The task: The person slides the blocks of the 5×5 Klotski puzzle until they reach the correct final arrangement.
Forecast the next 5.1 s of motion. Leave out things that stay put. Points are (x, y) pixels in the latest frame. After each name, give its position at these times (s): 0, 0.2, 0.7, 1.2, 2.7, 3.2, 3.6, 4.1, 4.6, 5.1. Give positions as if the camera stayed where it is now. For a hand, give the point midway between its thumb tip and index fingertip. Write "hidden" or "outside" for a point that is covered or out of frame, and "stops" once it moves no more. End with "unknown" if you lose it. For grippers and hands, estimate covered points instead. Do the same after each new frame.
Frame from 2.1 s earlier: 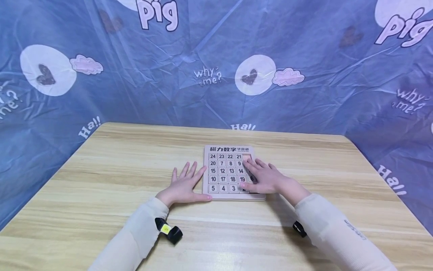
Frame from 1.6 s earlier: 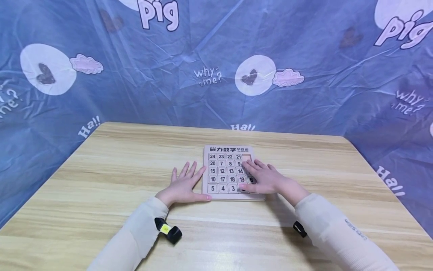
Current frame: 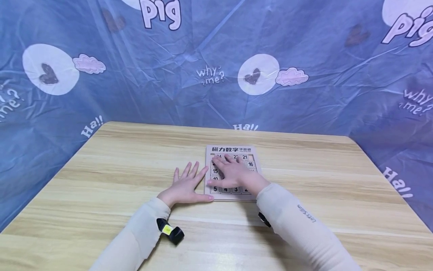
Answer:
number tile 5: (215, 189) (215, 189) (215, 189) (215, 189) (215, 180) stops
number tile 4: (225, 189) (225, 189) (225, 189) (225, 189) (225, 189) (225, 189) (225, 189) (225, 189) (220, 189) (215, 189)
number tile 3: (235, 190) (235, 190) (235, 190) (235, 190) (235, 190) (235, 190) (235, 190) (235, 190) (231, 190) (225, 190)
number tile 2: (246, 190) (246, 190) (246, 190) (246, 190) (246, 190) (246, 190) (246, 190) (246, 190) (242, 190) (236, 190)
number tile 1: (257, 190) (257, 190) (257, 190) (257, 190) (257, 190) hidden hidden hidden hidden (246, 190)

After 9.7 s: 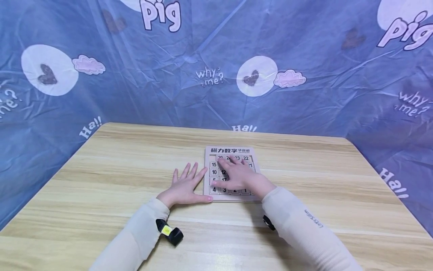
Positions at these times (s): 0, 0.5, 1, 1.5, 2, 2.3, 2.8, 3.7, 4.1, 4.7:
number tile 4: (214, 190) (214, 190) (214, 190) (214, 190) (214, 189) hidden hidden (214, 180) stops
number tile 3: (225, 190) (225, 190) (225, 190) (225, 190) (225, 190) (225, 190) (225, 190) (225, 190) (224, 189) (215, 189)
number tile 2: (235, 190) (235, 190) (235, 190) (235, 190) (235, 190) (235, 190) (235, 190) (235, 190) (234, 189) (225, 189)
number tile 1: (245, 190) (245, 190) (245, 190) (245, 190) (245, 190) (245, 190) (245, 190) (245, 190) (244, 190) (235, 190)
number tile 6: hidden hidden hidden hidden (255, 190) (255, 190) (255, 190) (255, 190) (254, 190) (245, 190)
right hand: (219, 170) (221, 171) (235, 184) unknown

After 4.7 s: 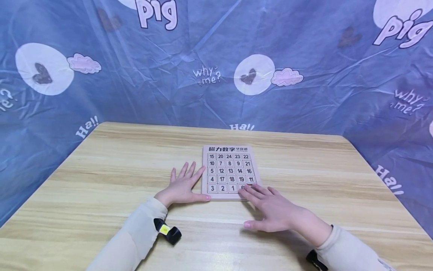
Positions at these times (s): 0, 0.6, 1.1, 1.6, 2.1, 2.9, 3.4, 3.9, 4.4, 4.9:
number tile 24: (229, 157) (229, 157) (229, 157) (229, 157) (229, 157) (229, 157) (229, 157) (233, 157) (238, 158) (238, 157)
number tile 23: (237, 157) (237, 157) (237, 157) (237, 157) (237, 157) (237, 157) (237, 157) (242, 157) (246, 158) (246, 157)
number tile 21: (248, 163) (248, 163) (248, 163) (248, 166) (249, 172) hidden hidden hidden hidden (249, 172)
number tile 15: (212, 157) (212, 157) (212, 157) (212, 157) (212, 157) (212, 157) (212, 157) (216, 157) (221, 157) (221, 157)
number tile 11: (251, 179) (251, 179) (252, 182) (252, 186) (253, 189) stops
number tile 16: (249, 171) (249, 171) (249, 171) (250, 175) (251, 180) hidden hidden hidden hidden hidden
right hand: (246, 208) (251, 179) unknown

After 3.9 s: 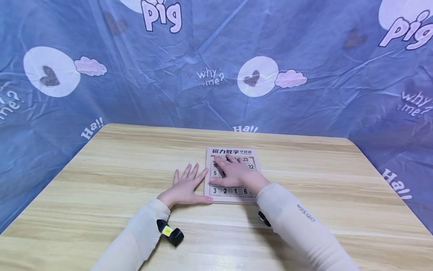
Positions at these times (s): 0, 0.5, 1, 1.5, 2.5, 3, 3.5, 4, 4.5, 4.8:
number tile 3: (214, 190) (214, 190) (214, 190) (215, 188) (215, 184) stops

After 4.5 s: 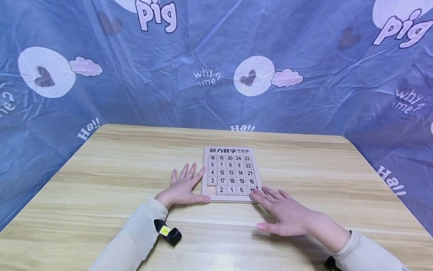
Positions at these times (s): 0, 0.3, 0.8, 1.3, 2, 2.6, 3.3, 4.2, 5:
number tile 2: (221, 190) (217, 190) (212, 190) stops
number tile 1: (231, 190) (227, 190) (222, 190) stops
number tile 6: (242, 190) (237, 190) (232, 190) stops
number tile 11: (252, 190) (247, 191) (242, 190) stops
right hand: (258, 211) (254, 212) (249, 212) (252, 179) (246, 166) unknown

